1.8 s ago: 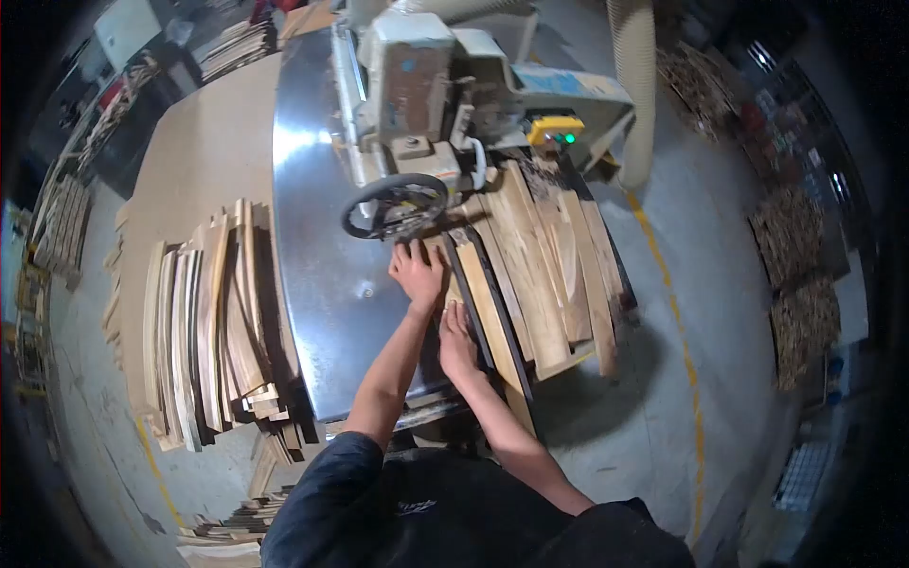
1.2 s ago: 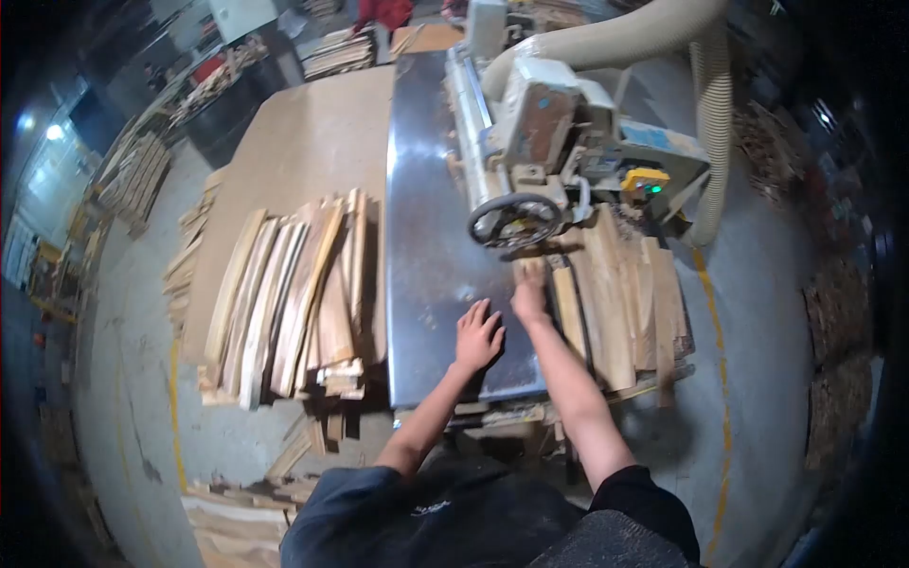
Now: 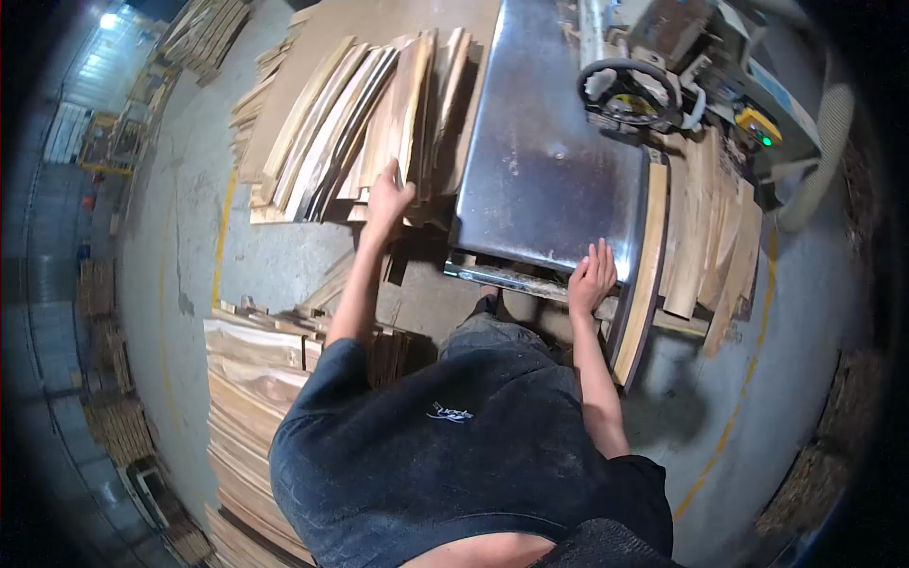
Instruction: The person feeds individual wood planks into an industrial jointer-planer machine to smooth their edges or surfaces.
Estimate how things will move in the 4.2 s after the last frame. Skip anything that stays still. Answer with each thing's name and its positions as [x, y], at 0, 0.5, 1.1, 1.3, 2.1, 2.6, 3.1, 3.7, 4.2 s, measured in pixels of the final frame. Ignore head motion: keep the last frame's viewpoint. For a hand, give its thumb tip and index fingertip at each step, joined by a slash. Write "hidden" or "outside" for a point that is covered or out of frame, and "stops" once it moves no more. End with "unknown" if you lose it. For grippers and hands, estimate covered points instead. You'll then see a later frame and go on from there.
tan plank with pale edge: [396, 114] [537, 219] [620, 198] [624, 182] [620, 145] hidden hidden hidden hidden
narrow pale plank: hidden [451, 125] [451, 125] [451, 125] [451, 125] [447, 110] [461, 178] [539, 224] [605, 213]
left hand: [411, 183]/[391, 157] [531, 288]/[504, 240] [608, 249]/[592, 217] [610, 218]/[594, 208] [602, 196]/[595, 192] [497, 177]/[474, 145] [466, 225]/[489, 212] [553, 304]/[542, 262] [612, 274]/[602, 226]
right hand: [588, 258]/[593, 245] [585, 271]/[588, 260] [602, 269]/[614, 246] [601, 240]/[620, 219] [601, 145]/[611, 140] [593, 245]/[600, 233] [586, 264]/[600, 245] [573, 311]/[573, 296] [605, 300]/[587, 308]

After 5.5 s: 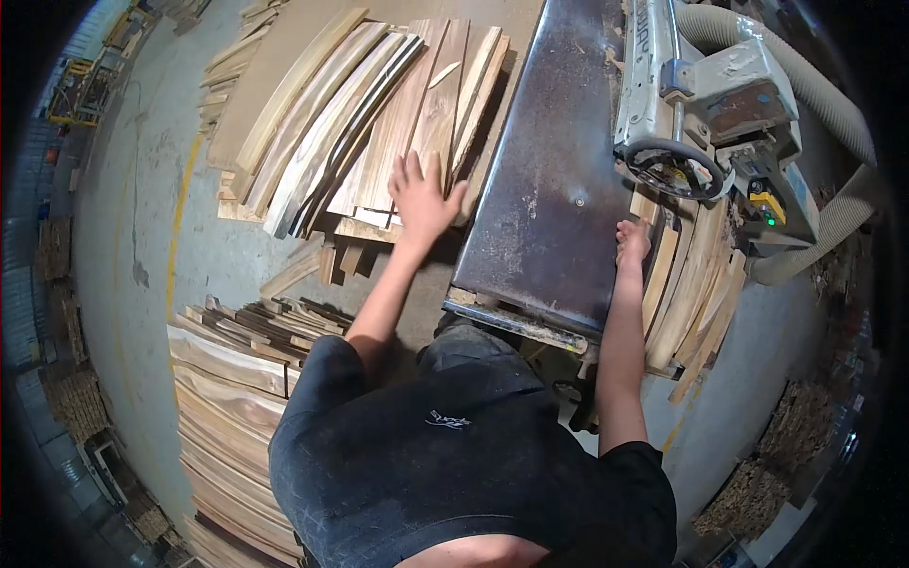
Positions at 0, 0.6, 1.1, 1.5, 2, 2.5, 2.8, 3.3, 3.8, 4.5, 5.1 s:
wide reddish-brown plank: [399, 125] [418, 122] [541, 263] [590, 288] [622, 263] [629, 221] [629, 207] [636, 184] hidden hidden hidden
wide tan plank: hidden hidden [438, 123] [438, 123] [438, 123] [438, 123] [438, 123] [437, 140] [511, 248] [612, 267] [619, 233]
left hand: [456, 185]/[431, 151] [417, 186]/[403, 133] [520, 348]/[504, 310] [536, 373]/[551, 321] [576, 330]/[578, 265] [571, 216]/[574, 185] [452, 163]/[417, 135] [457, 202]/[447, 160] [490, 312]/[468, 269] [578, 315]/[572, 273] [605, 254]/[596, 218]
right hand: [641, 215]/[624, 221] [600, 295]/[591, 289] [563, 352]/[565, 328] [574, 372]/[568, 368] [605, 322]/[588, 330] [632, 265]/[614, 271] [641, 233]/[623, 238] [626, 246]/[612, 246] [599, 298]/[588, 295] [578, 336]/[595, 322] [602, 271]/[619, 256]

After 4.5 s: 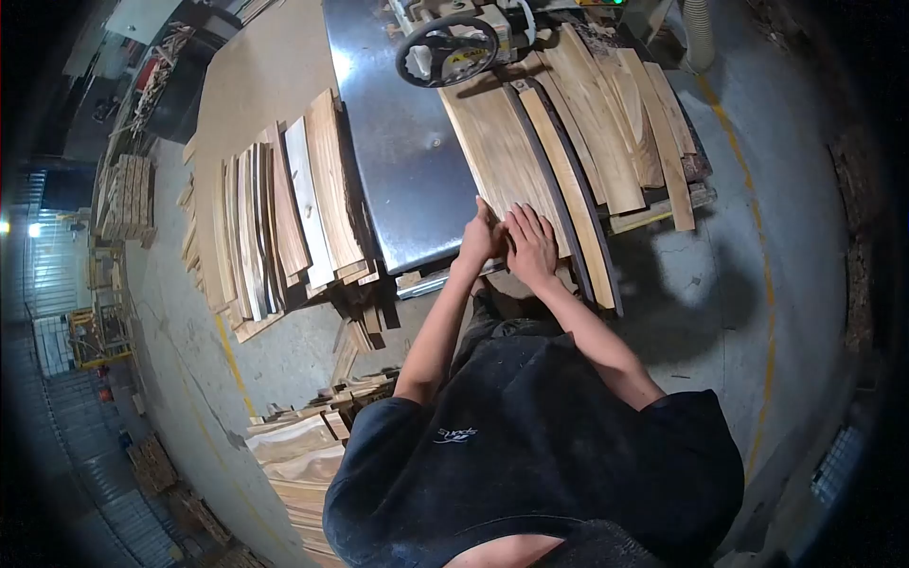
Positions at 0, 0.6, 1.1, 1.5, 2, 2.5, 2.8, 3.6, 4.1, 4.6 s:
wide tan plank: [504, 163] [489, 135] [478, 114] [466, 101] hidden hidden hidden hidden hidden hidden
pinkish grained plank: [334, 180] [334, 180] [334, 180] [334, 180] [356, 181] [492, 162] [505, 150] [489, 110] [483, 102] hidden
left hand: [506, 223]/[473, 196] [483, 159]/[459, 142] [458, 187]/[455, 180] [372, 198]/[345, 186] [396, 227]/[353, 213] [508, 262]/[497, 218] [519, 224]/[502, 189] [471, 155]/[471, 150] [472, 165]/[472, 156] [481, 164]/[475, 167]
right hand: [511, 240]/[512, 216] [485, 173]/[486, 150] [459, 129]/[464, 111] [460, 117]/[465, 102] [505, 209]/[510, 189] [500, 256]/[493, 230] [514, 214]/[511, 193] [482, 122]/[481, 116] [471, 114]/[470, 107] [492, 153]/[493, 144]

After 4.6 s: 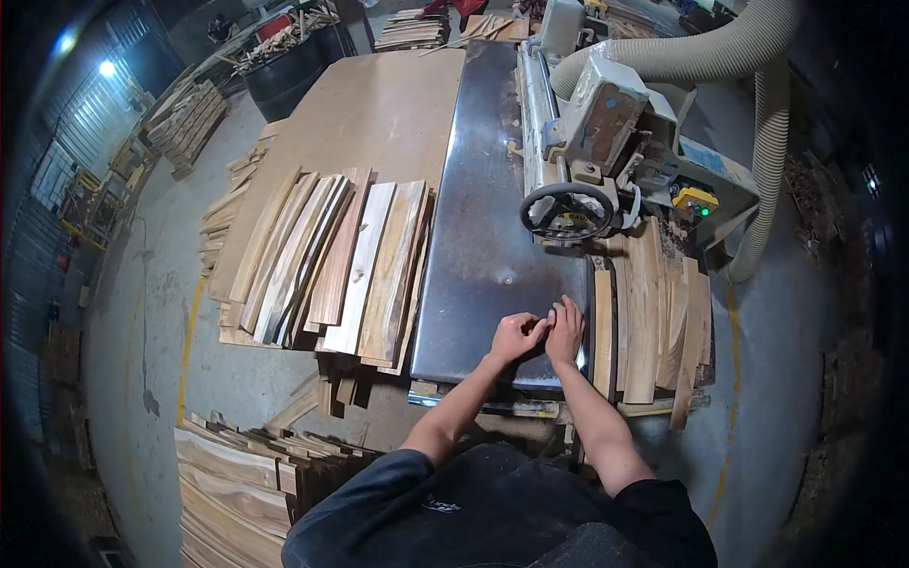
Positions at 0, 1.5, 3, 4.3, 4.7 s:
pinkish wood plank: hidden [466, 122] [573, 324] hidden hidden
pale grained plank: [391, 270] [391, 270] [391, 270] [383, 268] [457, 338]
left hand: [544, 323]/[537, 321] [474, 175]/[469, 158] [579, 302]/[571, 279] [378, 339]/[365, 314] [469, 431]/[450, 399]
right hand: [554, 314]/[557, 307] [558, 310]/[560, 303] [549, 387]/[565, 366] [532, 347]/[544, 325] [530, 418]/[530, 406]

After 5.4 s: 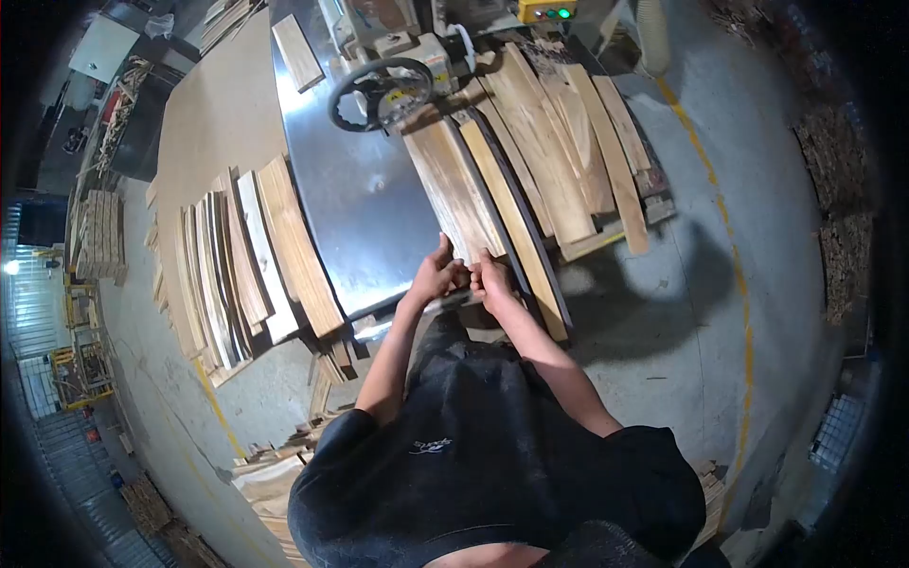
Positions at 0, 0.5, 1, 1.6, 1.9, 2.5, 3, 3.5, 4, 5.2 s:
pale grained plank: [454, 192] [431, 152] [419, 133] hidden hidden hidden hidden hidden hidden hidden
light tan plank: [297, 53] [297, 53] [300, 74] [379, 207] [445, 219] [439, 165] [433, 148] [423, 128] hidden hidden
narrow pinkish plank: hidden hidden hidden [257, 82] [257, 82] [257, 82] [238, 82] [252, 98] [421, 225] [435, 149]
left hand: [459, 262]/[442, 233] [352, 123]/[356, 126] [365, 116]/[332, 99] [411, 233]/[385, 224] [480, 255]/[449, 237] [441, 163]/[423, 150] [290, 107]/[260, 112] [304, 135]/[285, 129] [470, 277]/[436, 237] [318, 246]/[290, 247]
right hand: [484, 248]/[471, 269] [459, 184]/[449, 211] [436, 141]/[426, 167] [462, 267]/[467, 285] [487, 305]/[484, 327] [460, 217]/[460, 238] [442, 170]/[438, 194] [413, 148]/[419, 165] [467, 329]/[490, 352] [446, 166]/[445, 182]

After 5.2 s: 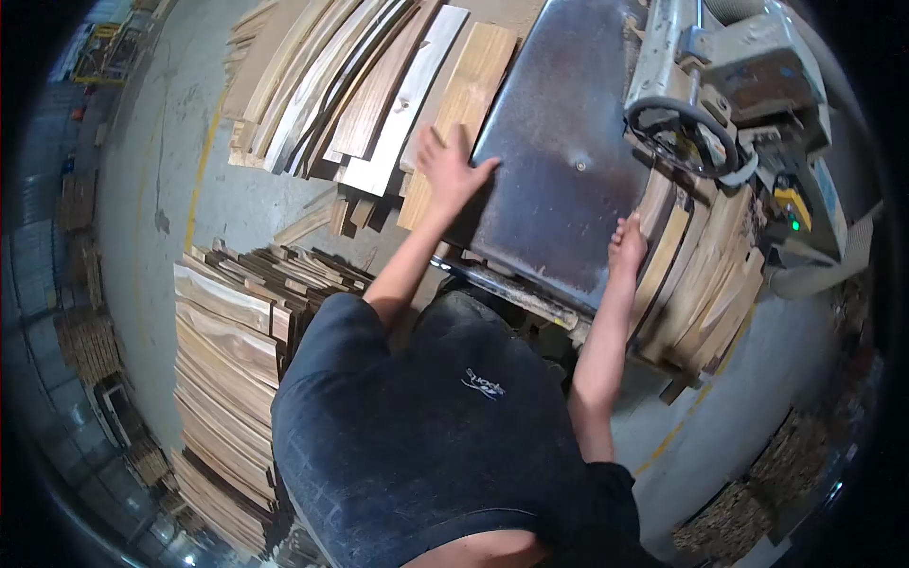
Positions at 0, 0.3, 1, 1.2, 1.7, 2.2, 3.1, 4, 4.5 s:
orange-tan plank: [457, 121] [462, 172] [609, 278] [629, 246] [635, 217] [649, 194] hidden hidden hidden
narrow cream plank: hidden [457, 128] [457, 128] [457, 128] [457, 128] [446, 183] [619, 256] hidden hidden
left hand: [486, 155]/[459, 128] [456, 194]/[439, 155] [597, 298]/[599, 249] [623, 252]/[617, 224] [503, 159]/[495, 138] [416, 210]/[440, 236] [606, 275]/[608, 242] outside outside
right hand: [635, 213]/[620, 219] [604, 252]/[582, 250] [567, 346]/[540, 342] [594, 305]/[575, 308] [627, 253]/[611, 262] [610, 261]/[589, 263] [584, 327]/[562, 335] [629, 256]/[618, 259] [651, 191]/[635, 195]

